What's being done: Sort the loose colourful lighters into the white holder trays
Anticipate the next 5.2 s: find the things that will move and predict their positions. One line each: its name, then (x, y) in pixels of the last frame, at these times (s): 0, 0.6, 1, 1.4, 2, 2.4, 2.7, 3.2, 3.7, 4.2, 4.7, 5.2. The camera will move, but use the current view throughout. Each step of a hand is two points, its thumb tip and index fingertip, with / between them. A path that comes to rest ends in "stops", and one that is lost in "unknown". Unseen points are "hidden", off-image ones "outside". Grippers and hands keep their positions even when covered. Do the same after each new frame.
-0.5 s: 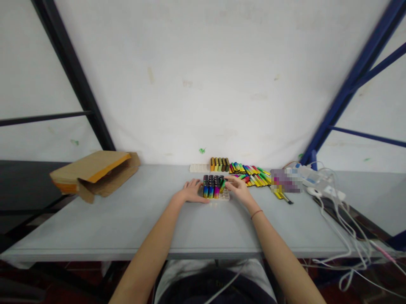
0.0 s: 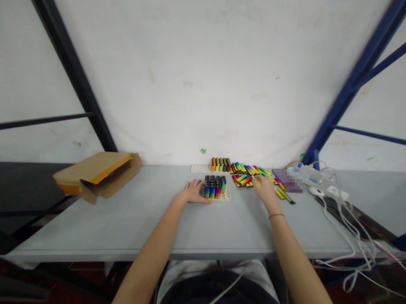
yellow gradient lighter: (279, 193) (256, 193) (249, 186) (235, 177) (238, 184) (239, 184) (240, 184) (240, 184) (228, 184) (224, 189) stops
yellow gradient lighter: (289, 199) (289, 199) (289, 199) (289, 199) (289, 199) (289, 199) (289, 199) (289, 199) (289, 199) (289, 199) (258, 190) (258, 183)
right hand: (254, 181)/(253, 177) (260, 196)/(258, 196) (249, 191)/(248, 190) (235, 166)/(236, 174) (239, 178)/(239, 187) (241, 176)/(240, 187) (242, 176)/(241, 186) (242, 176)/(240, 185) (230, 179)/(228, 178) (225, 187)/(224, 183) (255, 190)/(259, 189) (252, 184)/(252, 182)

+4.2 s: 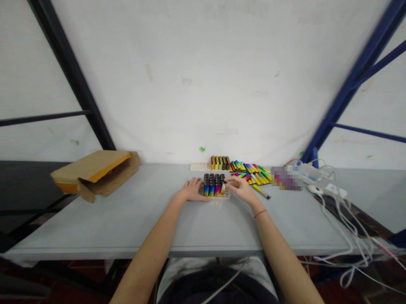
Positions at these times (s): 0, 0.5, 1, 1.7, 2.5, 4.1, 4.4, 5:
yellow gradient lighter: (263, 193) (258, 189) (258, 181) (259, 182) (252, 180) hidden (240, 185) (224, 191)
right hand: (225, 185)/(223, 182) (255, 189)/(258, 187) (251, 182)/(252, 180) (255, 170)/(256, 179) (253, 169)/(251, 183) unknown

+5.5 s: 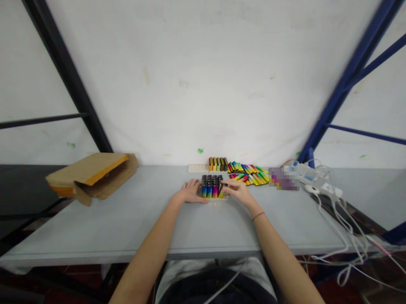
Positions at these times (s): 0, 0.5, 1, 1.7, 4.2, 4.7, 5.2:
pink gradient lighter: hidden (272, 178) (276, 181) (277, 183) hidden hidden (241, 181)
right hand: (223, 188)/(220, 184) (263, 182)/(264, 175) (266, 185)/(273, 184) (267, 185)/(272, 181) unknown

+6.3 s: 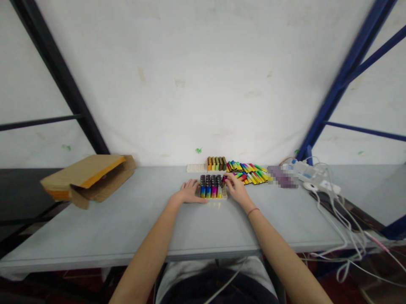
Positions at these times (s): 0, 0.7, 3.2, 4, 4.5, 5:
red gradient lighter: hidden (245, 178) hidden (226, 183) stops
right hand: (226, 181)/(222, 175) (247, 181)/(244, 179) unknown

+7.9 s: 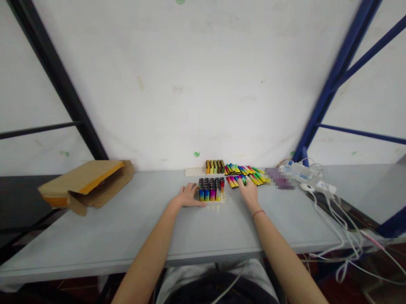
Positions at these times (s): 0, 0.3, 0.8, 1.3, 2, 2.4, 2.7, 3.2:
green gradient lighter: (244, 181) (238, 182) (230, 188) (224, 191) (223, 190) stops
right hand: (238, 179)/(241, 187) (231, 180)/(233, 179) (229, 183)/(227, 179) (225, 185)/(226, 181) (226, 184)/(223, 181) (231, 186)/(233, 180) (231, 188)/(232, 189) (234, 191)/(231, 185)

